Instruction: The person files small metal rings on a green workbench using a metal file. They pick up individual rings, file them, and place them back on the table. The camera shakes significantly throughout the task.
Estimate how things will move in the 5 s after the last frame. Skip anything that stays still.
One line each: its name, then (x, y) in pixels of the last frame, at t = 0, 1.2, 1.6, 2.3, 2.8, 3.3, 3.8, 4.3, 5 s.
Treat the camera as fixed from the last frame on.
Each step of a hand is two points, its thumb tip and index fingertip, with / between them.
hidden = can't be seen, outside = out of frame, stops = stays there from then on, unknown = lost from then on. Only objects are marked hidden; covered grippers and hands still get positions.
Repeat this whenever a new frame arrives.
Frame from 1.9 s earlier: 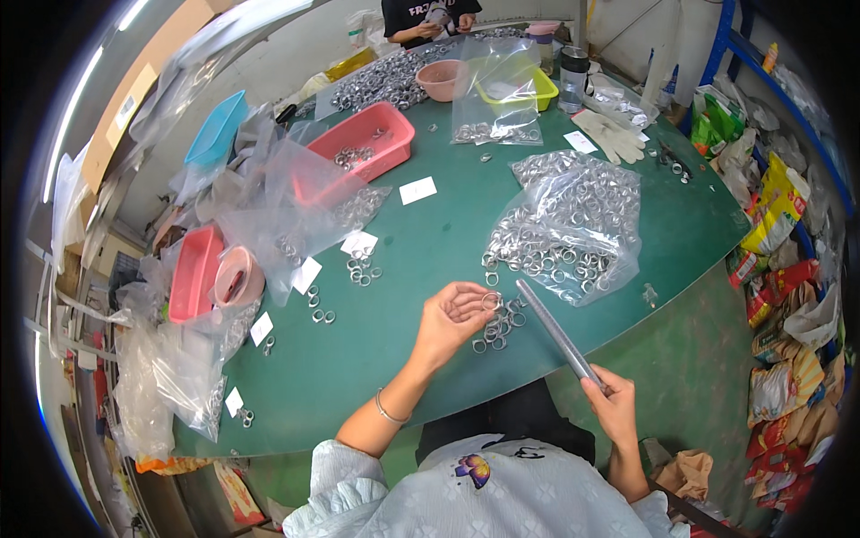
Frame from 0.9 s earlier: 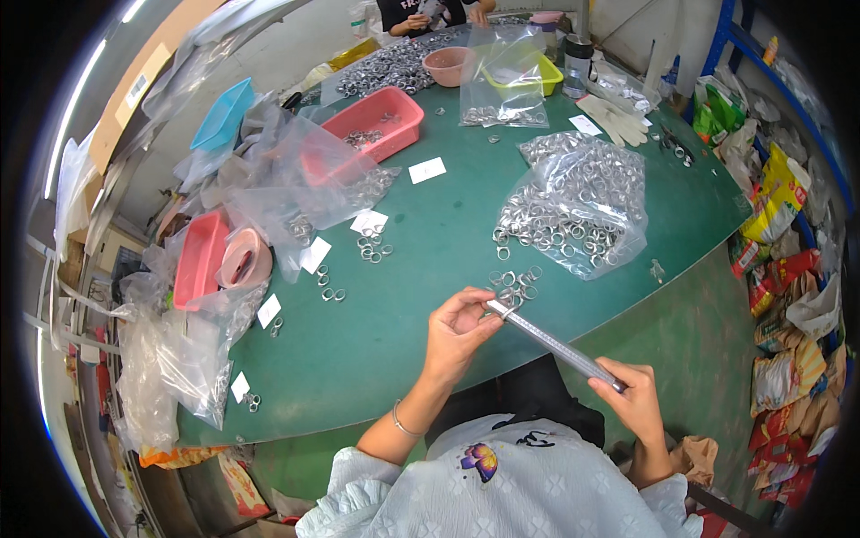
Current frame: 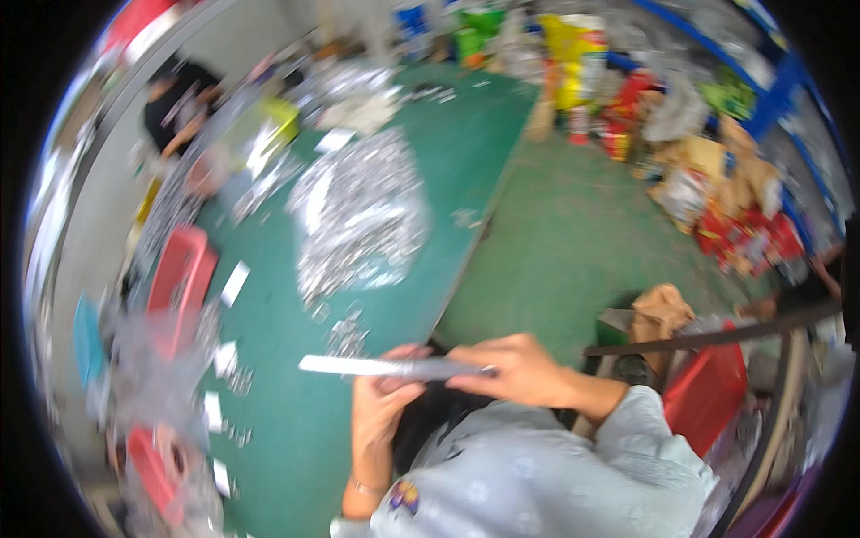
tapered metal rod (ring mandrel): (398, 367) (390, 391) (387, 393) (361, 363) (360, 364) (368, 365) (405, 330) (426, 304) (406, 341)
small silver ring: (410, 369) (401, 390) (398, 394) (365, 363) (360, 362) (321, 371) (278, 275) (262, 228) (262, 228)
left hand: (421, 382)/(408, 346) (423, 401)/(412, 373) (424, 403)/(412, 370) (386, 368)/(378, 350) (386, 370)/(376, 349) (344, 377)/(349, 358) (279, 266)/(269, 259) (263, 233)/(248, 222) (331, 332)/(325, 327)
right hand: (456, 383)/(455, 361) (450, 400)/(442, 372) (446, 398)/(438, 375) (417, 372)/(409, 350) (411, 367)/(409, 353) (419, 371)/(421, 361) (444, 346)/(444, 335) (456, 326)/(461, 331) (445, 362)/(441, 353)

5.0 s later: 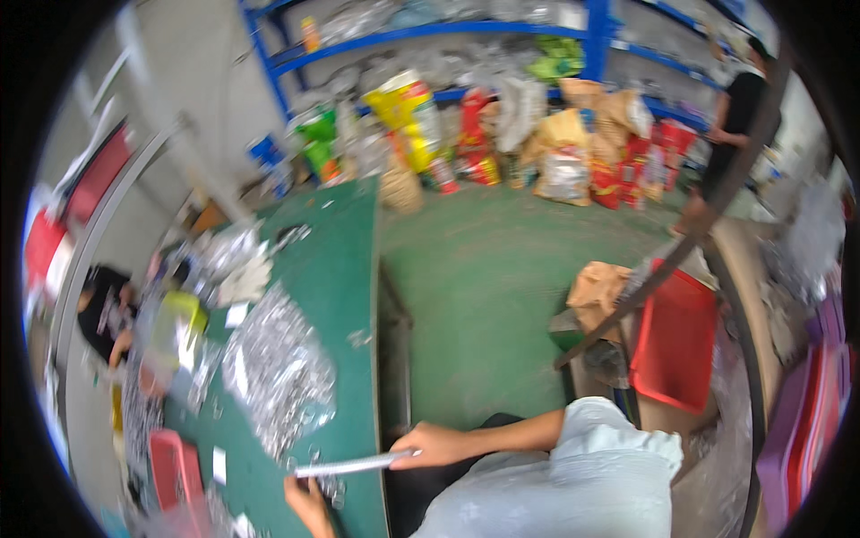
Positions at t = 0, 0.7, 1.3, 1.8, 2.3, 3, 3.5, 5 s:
tapered metal rod (ring mandrel): (357, 464) (356, 455) (360, 477) (354, 500) (356, 502) (348, 514) (353, 535) (355, 429)
small silver ring: hidden (287, 496) (321, 498) (333, 508) (340, 507) outside outside outside
left hand: (311, 478)/(305, 476) (290, 491)/(291, 478) (339, 494)/(328, 477) (364, 507)/(348, 487) (370, 507)/(352, 489) (352, 520)/(338, 511) outside (316, 481)/(311, 478)
right hand: (396, 466)/(393, 459) (400, 458)/(394, 449) (402, 470)/(395, 460) (401, 489)/(387, 474) (405, 492)/(388, 472) (384, 500)/(367, 492) (385, 518)/(379, 512) (395, 432)/(394, 427)

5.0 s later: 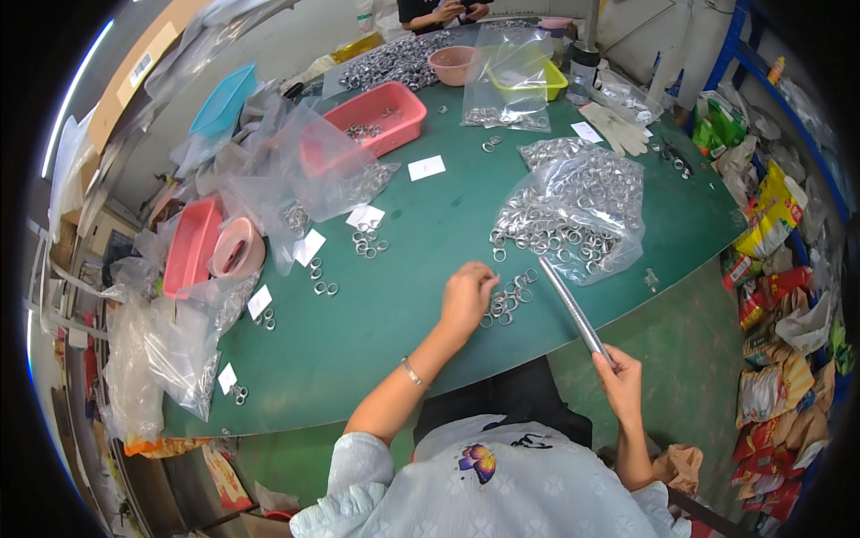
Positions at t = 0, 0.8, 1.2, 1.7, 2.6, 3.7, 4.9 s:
tapered metal rod (ring mandrel): (578, 312) (544, 348) (534, 355) (530, 358) (523, 362) (520, 351) (572, 322)
small silver ring: (493, 280) (527, 335) (547, 359) (543, 363) (540, 369) (532, 355) (350, 308)
left hand: (493, 284)/(493, 278) (520, 336)/(533, 318) (545, 372)/(549, 345) (537, 375)/(545, 351) (535, 388)/(543, 360) (530, 368)/(536, 346) (372, 312)/(352, 295)
right hand: (594, 356)/(593, 350) (579, 384)/(587, 370) (573, 395)/(585, 377) (569, 401)/(583, 382) (562, 410)/(573, 390) (556, 393)/(570, 375) (592, 364)/(594, 357)

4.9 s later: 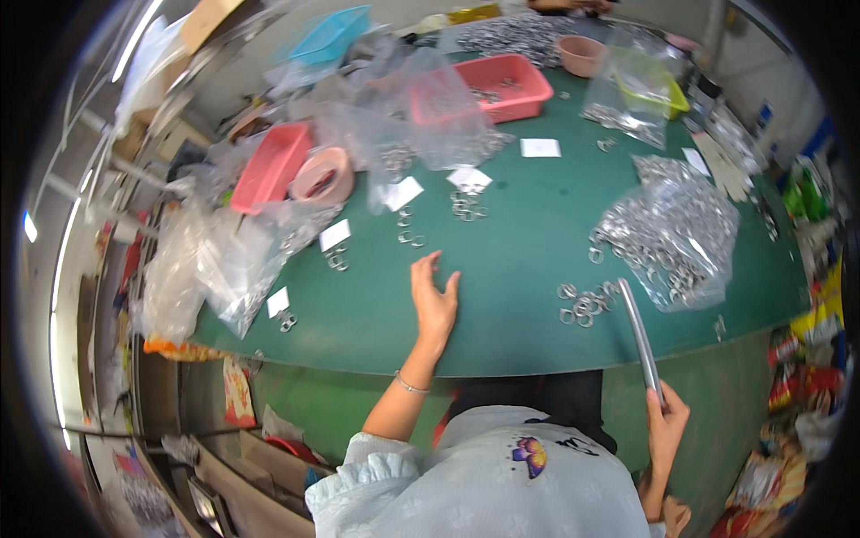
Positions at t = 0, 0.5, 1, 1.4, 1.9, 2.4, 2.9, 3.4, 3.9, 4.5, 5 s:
tapered metal rod (ring mandrel): (642, 344) (623, 333) (624, 335) (635, 339) (637, 340) (615, 348) (611, 358) (602, 361) (589, 367) stops
small silver ring: (435, 265) (341, 270) stops
small silver ring: (567, 291) (567, 291) (567, 291) (567, 291) (572, 295) (576, 286) (573, 298) (606, 356) (614, 380) stops
left hand: (455, 275)/(440, 253) (351, 266)/(335, 268) (340, 269)/(337, 264) (533, 293)/(528, 276) (571, 304)/(573, 293) (573, 293)/(573, 275) (572, 313)/(576, 283) (594, 360)/(604, 329) (602, 393)/(613, 364) stops
right hand: (648, 391)/(650, 386) (635, 379)/(634, 374) (633, 382)/(634, 375) (640, 387)/(639, 382) (638, 386)/(638, 379) (624, 395)/(628, 387) (626, 403)/(635, 391) (622, 409)/(631, 394) (616, 418)/(628, 400) stops

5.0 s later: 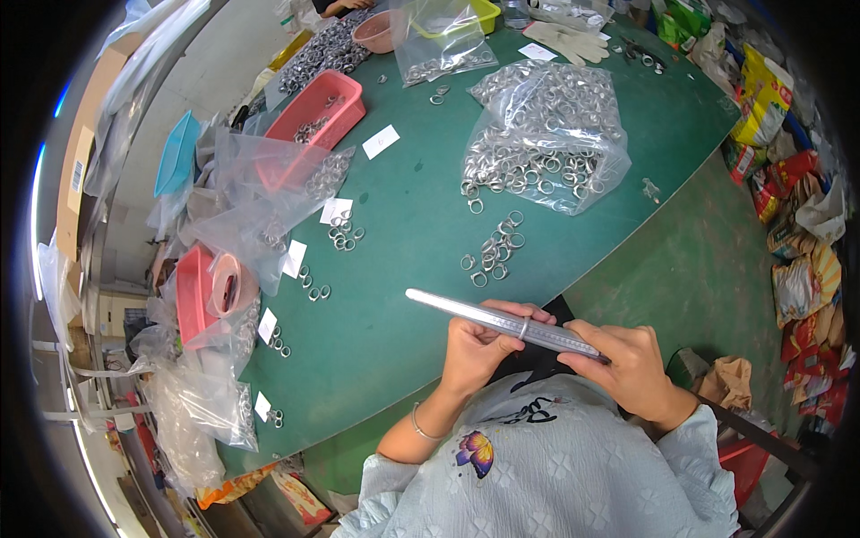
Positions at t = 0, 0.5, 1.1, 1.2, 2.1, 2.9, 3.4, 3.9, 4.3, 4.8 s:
tapered metal rod (ring mandrel): (504, 323) (504, 324) (502, 321) (502, 321) (503, 320) (503, 317) (494, 306) (496, 289) (489, 304) (487, 312)
small silver ring: (524, 328) (522, 328) hidden hidden hidden (520, 319) (507, 308) (507, 294) (501, 303) (505, 312)
right hand: (563, 362)/(574, 330) (560, 360)/(573, 329) (558, 356)/(570, 329) (558, 356)/(570, 329) (558, 355)/(570, 327) (557, 350)/(567, 326) (547, 336)/(555, 313) (542, 321)/(548, 298) (545, 331)/(550, 302) (547, 339)/(554, 307)

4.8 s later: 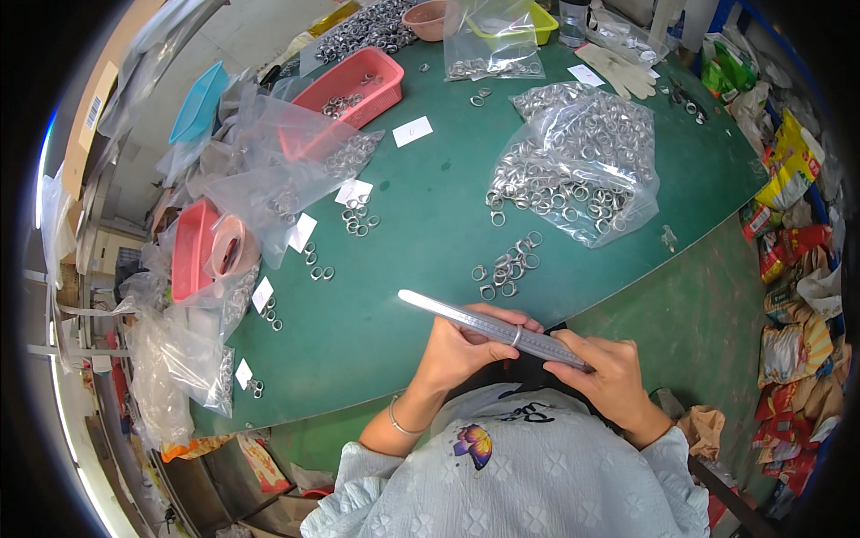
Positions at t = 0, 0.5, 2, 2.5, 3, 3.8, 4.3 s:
tapered metal rod (ring mandrel): (494, 331) (489, 336) (505, 281) (513, 291) (526, 306) (550, 288) (588, 267)
small silver ring: (516, 338) (514, 345) (513, 299) (441, 276) (366, 286) (306, 274) (306, 274)
left hand: (520, 353)/(517, 319) (512, 361)/(513, 327) (509, 302)/(508, 275) (445, 273)/(448, 251) (385, 283)/(372, 270) (377, 266)/(362, 257) (512, 223)/(497, 212)
right hand: (547, 367)/(560, 339) (545, 373)/(559, 343) (544, 337)/(542, 323) (548, 332)/(553, 316) (562, 343)/(565, 330) (581, 330)/(584, 324) (610, 314)/(606, 312)

